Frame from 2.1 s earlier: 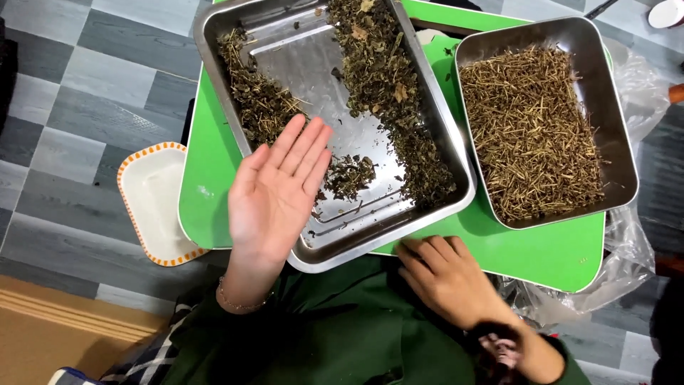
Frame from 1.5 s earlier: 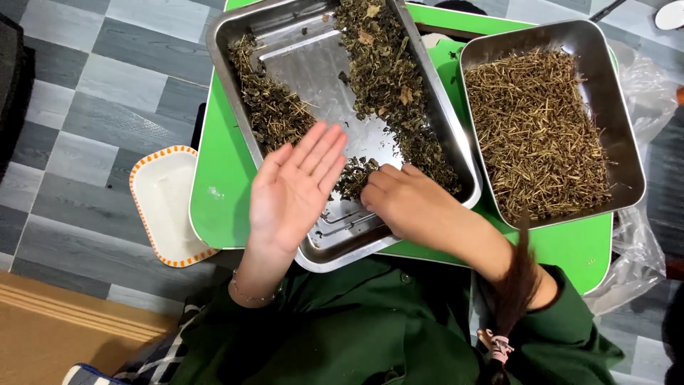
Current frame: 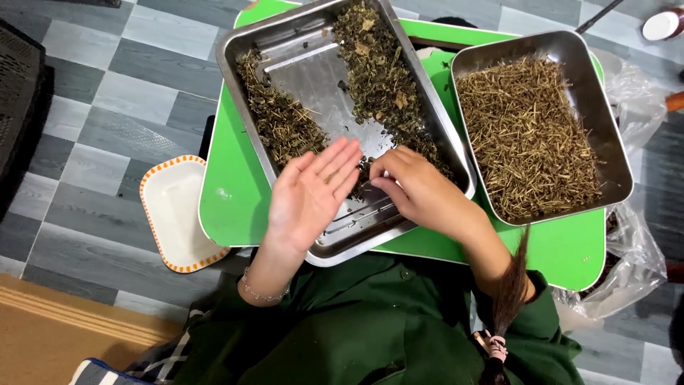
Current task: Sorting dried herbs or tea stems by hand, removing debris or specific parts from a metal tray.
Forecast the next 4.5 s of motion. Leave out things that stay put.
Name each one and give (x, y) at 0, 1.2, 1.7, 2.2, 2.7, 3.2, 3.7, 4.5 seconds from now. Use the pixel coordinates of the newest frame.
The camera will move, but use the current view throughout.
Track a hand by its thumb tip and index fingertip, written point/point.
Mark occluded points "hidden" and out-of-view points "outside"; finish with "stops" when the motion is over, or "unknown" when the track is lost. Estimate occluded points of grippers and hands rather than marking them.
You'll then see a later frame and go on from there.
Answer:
small bunch of dried stems: hidden (337, 183) (329, 176) (340, 183) (337, 181) (349, 188) (353, 189) (323, 173)
left hand: (309, 154)/(344, 138) (314, 163)/(348, 146) (304, 157)/(336, 139) (314, 160)/(352, 146) (312, 159)/(348, 144) (324, 164)/(363, 153) (329, 165)/(368, 154) (297, 153)/(329, 135)
right hand: (375, 183)/(377, 181) (374, 178)/(377, 174) (373, 192)/(372, 188) (385, 166)/(384, 162) (381, 177)/(392, 174) (382, 186)/(384, 184) (397, 157)/(388, 153) (392, 174)/(392, 167)

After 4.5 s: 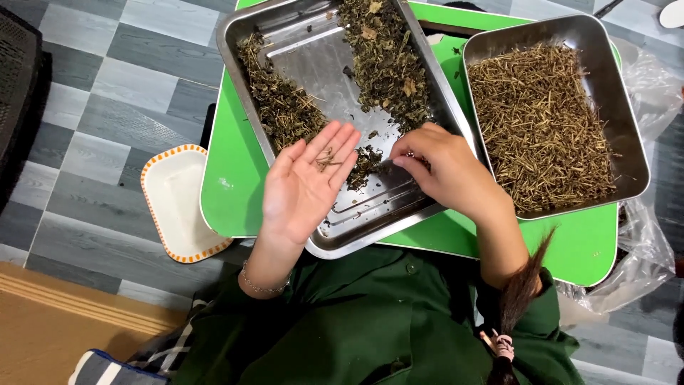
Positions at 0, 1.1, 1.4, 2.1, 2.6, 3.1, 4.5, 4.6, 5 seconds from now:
right hand: (399, 163)/(399, 156) (387, 169)/(383, 160) (386, 166)/(383, 159) (373, 160)/(376, 162) (371, 167)/(377, 166) (376, 158)/(377, 160) (361, 151)/(367, 150) (362, 153)/(368, 151) (381, 151)/(372, 147)

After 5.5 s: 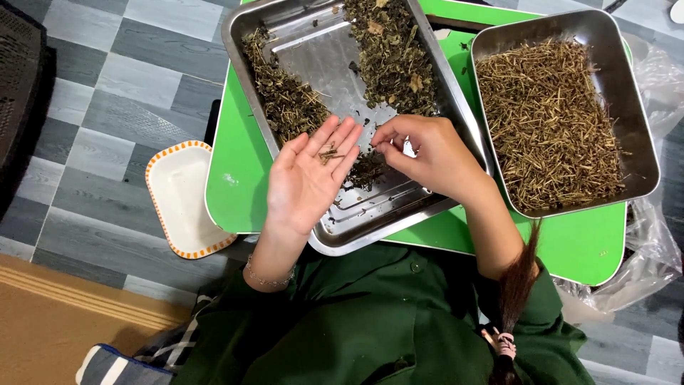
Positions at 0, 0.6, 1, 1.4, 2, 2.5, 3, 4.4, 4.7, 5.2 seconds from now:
small bunch of dried stems: (329, 155) (315, 150) (320, 149) (335, 155) (312, 146) (312, 145) (313, 157) hidden hidden hidden
left hand: (304, 135)/(333, 116) (286, 130)/(319, 108) (291, 130)/(323, 111) (306, 134)/(343, 120) (285, 128)/(316, 108) (284, 127)/(316, 108) (289, 137)/(317, 118) (240, 126)/(247, 107) (244, 123)/(252, 106) (241, 118)/(251, 106)
right hand: (387, 147)/(380, 144) (377, 160)/(376, 156) (382, 155)/(380, 153) (357, 143)/(356, 132) (352, 179)/(350, 171) (349, 170)/(350, 168) (351, 179)/(354, 174) (330, 171)/(326, 159) (341, 174)/(347, 173) (334, 185)/(334, 166)

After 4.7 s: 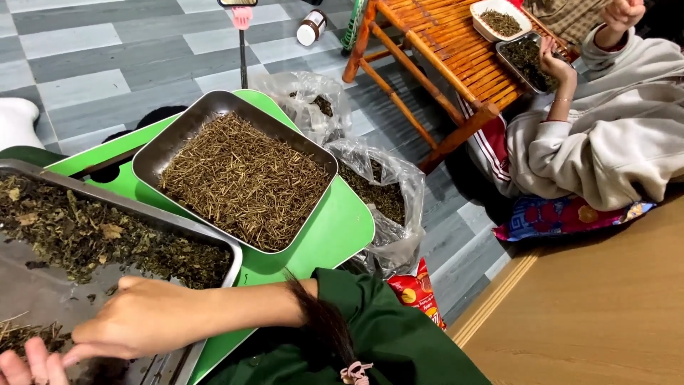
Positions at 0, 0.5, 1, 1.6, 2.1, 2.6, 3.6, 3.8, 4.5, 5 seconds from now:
small bunch of dried stems: hidden hidden outside (62, 373) (68, 373) (89, 361) outside outside (42, 383) outside
left hand: (12, 376)/(7, 351) (2, 375)/(4, 354) outside/(12, 366) outside/(26, 344) outside/(32, 345) (34, 378)/(62, 326) outside outside outside/(14, 343) outside/(1, 350)
right hand: (83, 364)/(109, 347) (127, 357)/(114, 341) (135, 320)/(134, 310) (168, 306)/(145, 295) (158, 307)/(158, 301) (115, 318)/(111, 320) (123, 315)/(132, 311) (133, 314)/(139, 310) (78, 317)/(62, 322) (130, 326)/(117, 322)

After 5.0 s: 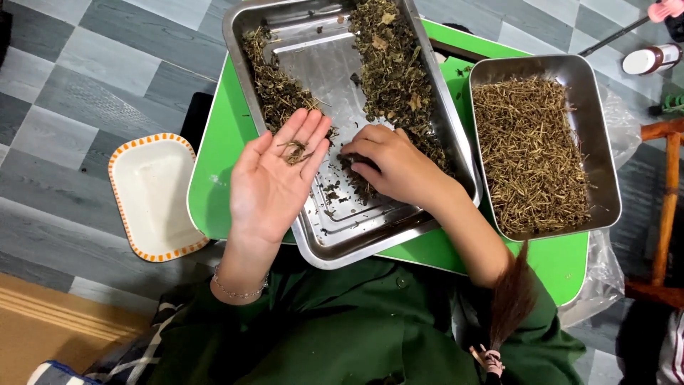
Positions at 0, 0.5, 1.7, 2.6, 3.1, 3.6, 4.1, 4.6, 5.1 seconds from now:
small bunch of dried stems: (296, 152) (290, 149) (320, 157) (319, 160) (344, 174) (337, 170) (333, 166) (349, 178) (346, 179)
left hand: (266, 133)/(300, 110) (261, 131)/(292, 107) (296, 137)/(330, 117) (296, 141)/(327, 122) (324, 151)/(361, 142) (317, 147)/(357, 136) (311, 143)/(350, 131) (326, 154)/(362, 148) (326, 152)/(361, 146)
right hand: (354, 168)/(348, 156) (358, 180)/(352, 181) (380, 186)/(384, 179) (382, 182)/(382, 177) (366, 171)/(364, 162) (395, 150)/(395, 140) (378, 184)/(384, 179) (366, 171)/(357, 161) (360, 177)/(360, 170)

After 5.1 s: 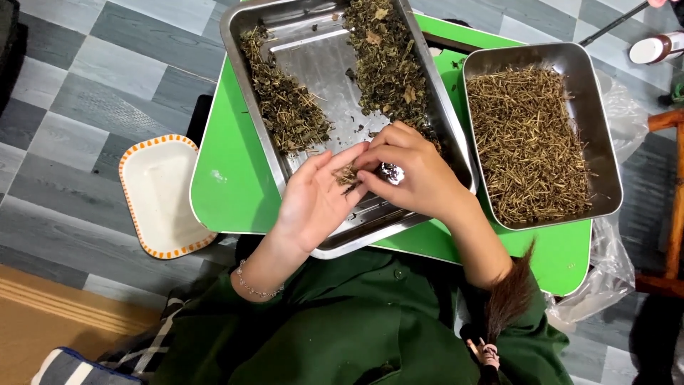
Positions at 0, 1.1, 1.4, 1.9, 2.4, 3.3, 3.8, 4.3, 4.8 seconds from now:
small bunch of dried stems: (346, 175) (346, 172) (346, 171) (317, 159) stops
left hand: (325, 150)/(361, 143) (332, 152)/(363, 145) (326, 146)/(362, 137) (297, 135)/(326, 118) stops
right hand: (359, 173)/(358, 166) (346, 190)/(348, 187) (367, 182)/(359, 179) (377, 182)/(377, 173) (376, 172)/(385, 166) (375, 164)/(379, 160) (369, 180)/(366, 175) (368, 173)/(371, 173) (370, 172)/(373, 168)

